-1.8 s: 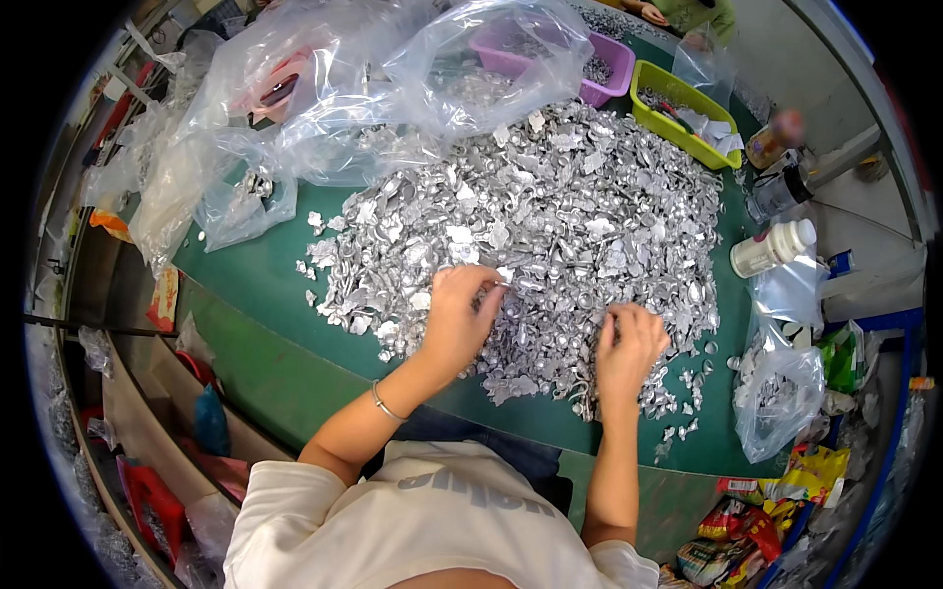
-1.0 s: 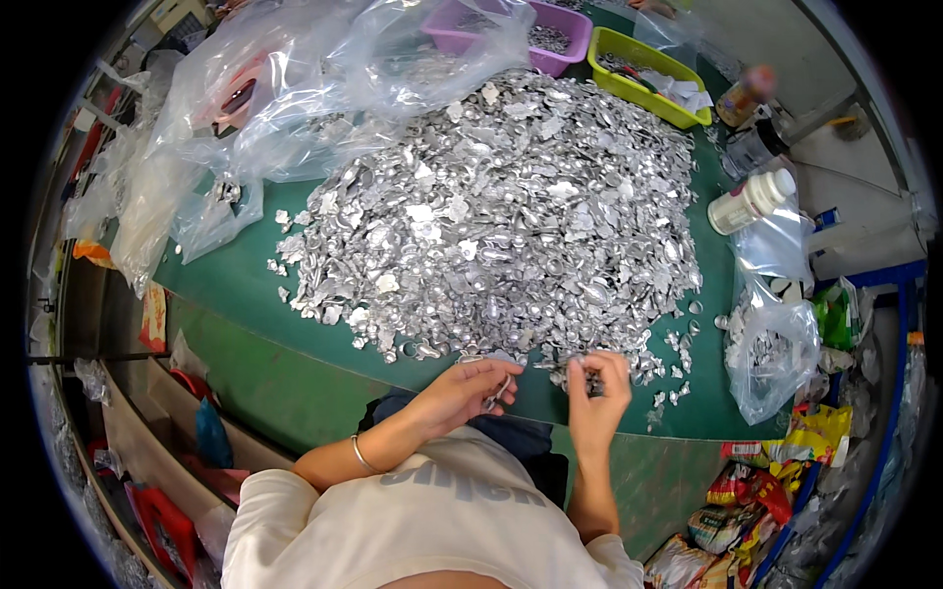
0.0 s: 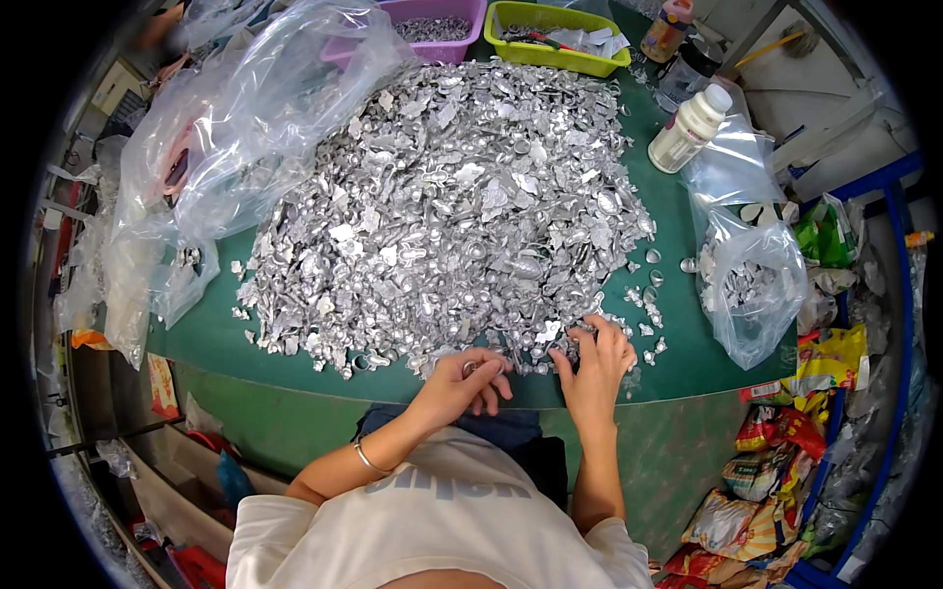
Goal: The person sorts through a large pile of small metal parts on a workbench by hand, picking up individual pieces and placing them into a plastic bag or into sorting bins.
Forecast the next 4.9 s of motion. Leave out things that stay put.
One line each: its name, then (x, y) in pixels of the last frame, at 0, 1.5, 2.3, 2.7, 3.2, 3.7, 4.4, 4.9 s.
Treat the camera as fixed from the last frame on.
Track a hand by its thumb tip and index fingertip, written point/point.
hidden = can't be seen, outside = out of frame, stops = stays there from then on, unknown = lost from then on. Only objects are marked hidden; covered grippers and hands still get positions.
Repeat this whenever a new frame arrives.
bunch of silver metal loops: (471, 370) (477, 384) hidden hidden hidden (495, 274) (497, 289) (488, 300)
left hand: (498, 363)/(508, 371) (495, 352)/(511, 350) (521, 260)/(524, 233) (500, 316)/(499, 301) (551, 306)/(549, 289) (526, 278)/(527, 281) (523, 301)/(525, 270) (512, 301)/(518, 278)
right hand: (563, 350)/(574, 340) (554, 335)/(554, 330) (568, 268)/(571, 263) (596, 287)/(599, 287) (582, 298)/(577, 302) (573, 265)/(562, 268) (582, 261)/(568, 262) (548, 283)/(546, 271)

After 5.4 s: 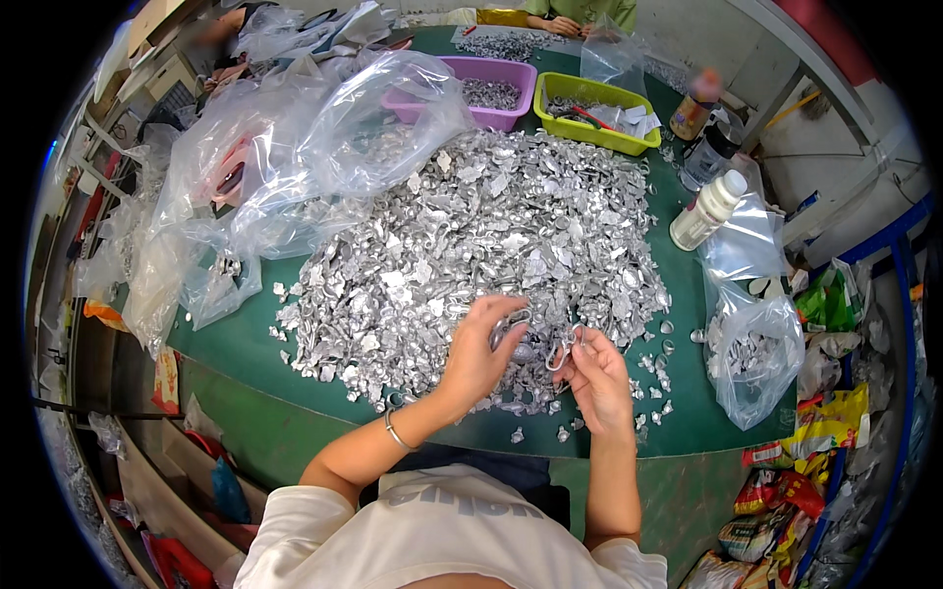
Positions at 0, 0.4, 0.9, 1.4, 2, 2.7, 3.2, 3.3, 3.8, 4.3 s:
bunch of silver metal loops: (507, 325) (503, 356) (503, 362) (505, 395) (482, 386) (425, 417) (411, 428) (393, 415) (341, 393) (297, 372)
left hand: (525, 323)/(526, 300) (534, 363)/(533, 359) (529, 357)/(530, 352) (505, 346)/(527, 375) (468, 343)/(511, 348) (424, 378)/(443, 377) (410, 390)/(424, 384) (398, 387)/(407, 379) (335, 340)/(328, 340) (282, 345)/(294, 349)
right hand: (577, 345)/(570, 334) (567, 361)/(567, 353) (578, 364)/(571, 358) (536, 371)/(526, 354) (524, 357)/(527, 351) (477, 353)/(461, 331) (457, 289)/(452, 266) (462, 293)/(455, 270) (465, 334)/(462, 301) (351, 374)/(345, 360)

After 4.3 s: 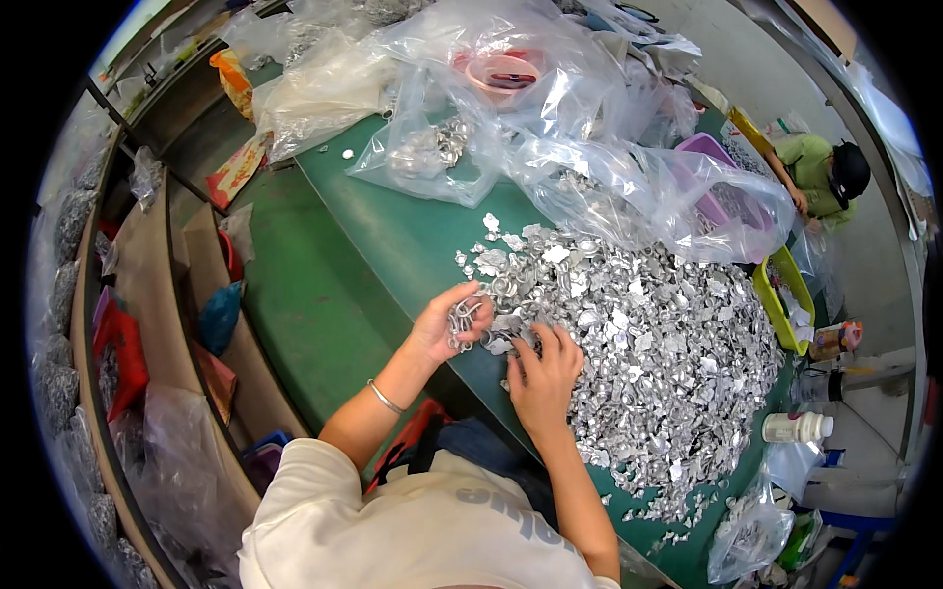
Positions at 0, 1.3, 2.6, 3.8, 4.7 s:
bunch of silver metal loops: (464, 320) (540, 378) hidden hidden hidden
left hand: (469, 284)/(478, 298) (540, 333)/(567, 357) (587, 337)/(600, 314) (537, 338)/(555, 329) (518, 329)/(532, 322)
right hand: (514, 360)/(520, 346) (574, 381)/(568, 381) (594, 425)/(612, 407) (593, 405)/(601, 387) (587, 408)/(599, 393)

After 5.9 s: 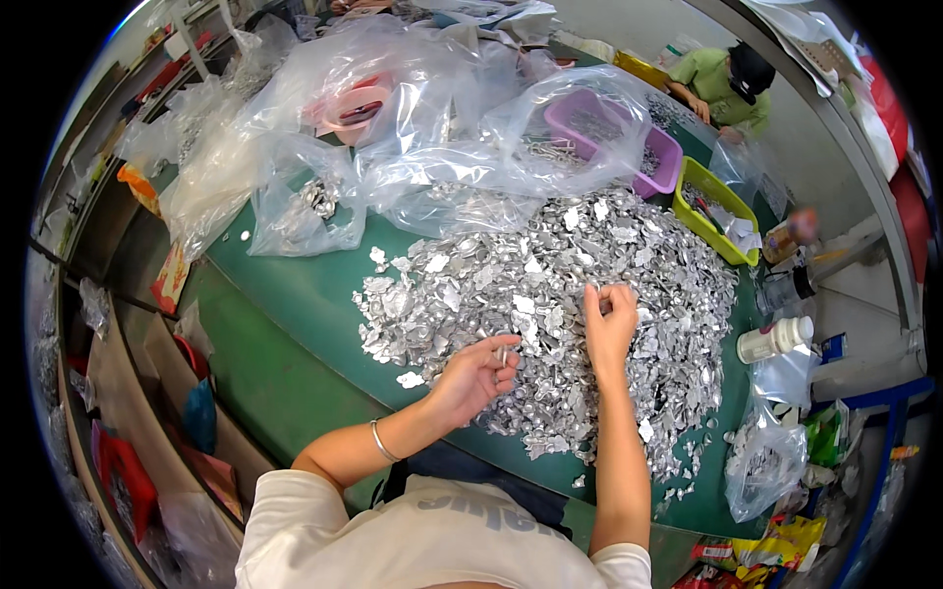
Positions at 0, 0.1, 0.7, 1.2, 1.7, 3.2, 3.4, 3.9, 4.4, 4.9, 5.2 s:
small bunch of silver metal loops: (501, 356) (508, 371) (499, 379) (491, 386) (487, 389) (452, 400) (453, 410) (463, 417) (490, 440) (517, 442) (519, 438)
left hand: (502, 359)/(519, 343) (514, 351)/(532, 349) (522, 350)/(534, 366) (513, 349)/(521, 346) (507, 353)/(516, 346) (465, 368)/(477, 355) (469, 371)/(479, 361) (479, 386)/(493, 376) (509, 405)/(526, 404) (531, 412)/(546, 426) (527, 399)/(551, 416)
right hand: (584, 291)/(595, 305) (568, 322)/(573, 337) (583, 326)/(596, 309) (549, 367)/(570, 336) (522, 412)/(535, 385) (566, 407)/(584, 391) (591, 395)/(610, 388) (524, 387)/(535, 376) (570, 397)/(574, 398) (595, 393)/(621, 373) (554, 432)/(559, 419)

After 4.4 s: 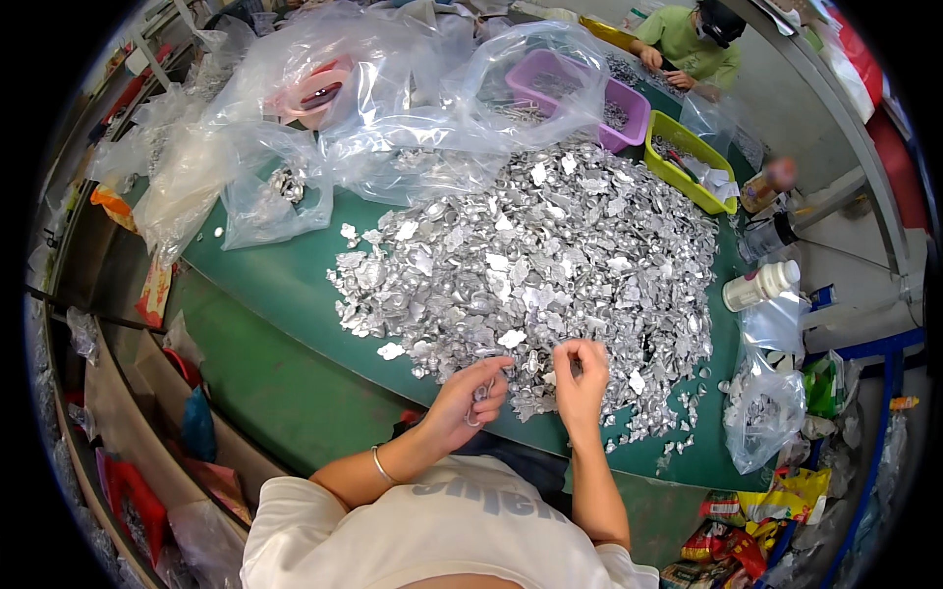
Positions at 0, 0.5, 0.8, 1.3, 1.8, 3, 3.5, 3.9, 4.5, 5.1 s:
small bunch of silver metal loops: (477, 403) (505, 404) (506, 399) (533, 395) (553, 401) (529, 403) (529, 405) (531, 408) (537, 417) (554, 412)
left hand: (492, 366)/(511, 364) (516, 371)/(533, 385) (511, 359)/(537, 374) (559, 364)/(569, 368) (579, 373)/(586, 376) (553, 375)/(563, 374) (550, 377)/(560, 377) (554, 380)/(564, 380) (563, 389)/(573, 392) (567, 382)/(582, 381)
right hand: (555, 353)/(559, 355) (580, 349)/(606, 327) (542, 392)/(546, 378) (655, 358)/(699, 343) (633, 352)/(668, 328) (664, 397)/(663, 388) (604, 384)/(618, 371) (607, 408)/(613, 394) (631, 374)/(643, 364) (651, 382)/(657, 376)

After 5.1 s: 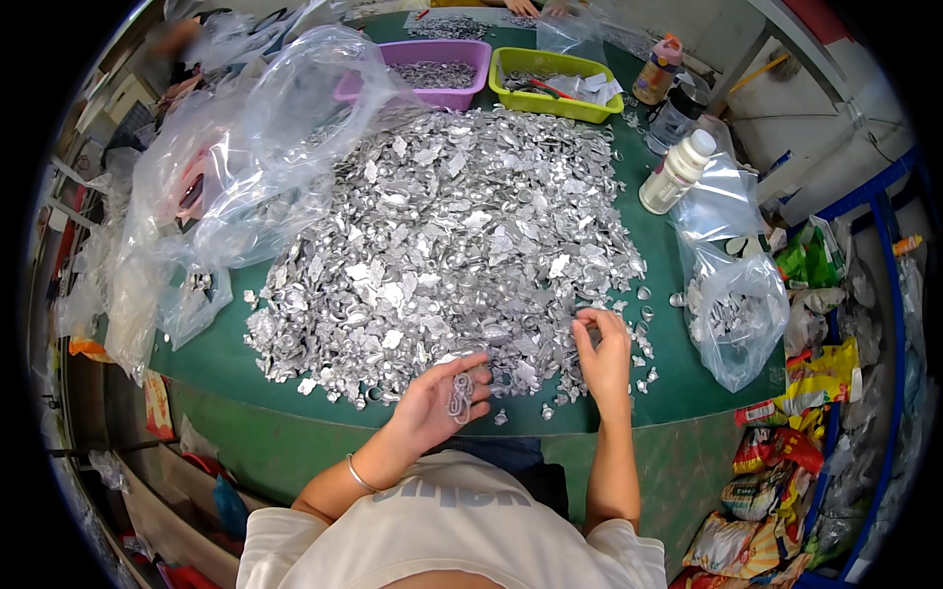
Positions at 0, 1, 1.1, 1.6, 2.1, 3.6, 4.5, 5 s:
handful of rounded silver metal pieces: hidden hidden hidden hidden (637, 316) (642, 318) (617, 339) (592, 361)
left hand: (461, 365)/(485, 356) (305, 90)/(308, 84) (337, 115)/(345, 97) (454, 343)/(464, 317) (532, 356)/(540, 324) (493, 248)/(508, 229) (498, 337)/(506, 316) (493, 346)/(498, 326)
right hand: (576, 328)/(582, 319) (568, 339)/(573, 319) (565, 342)/(570, 322) (577, 343)/(584, 327) (623, 309)/(626, 306) (658, 289)/(638, 271) (633, 310)/(622, 305) (604, 326)/(591, 322)

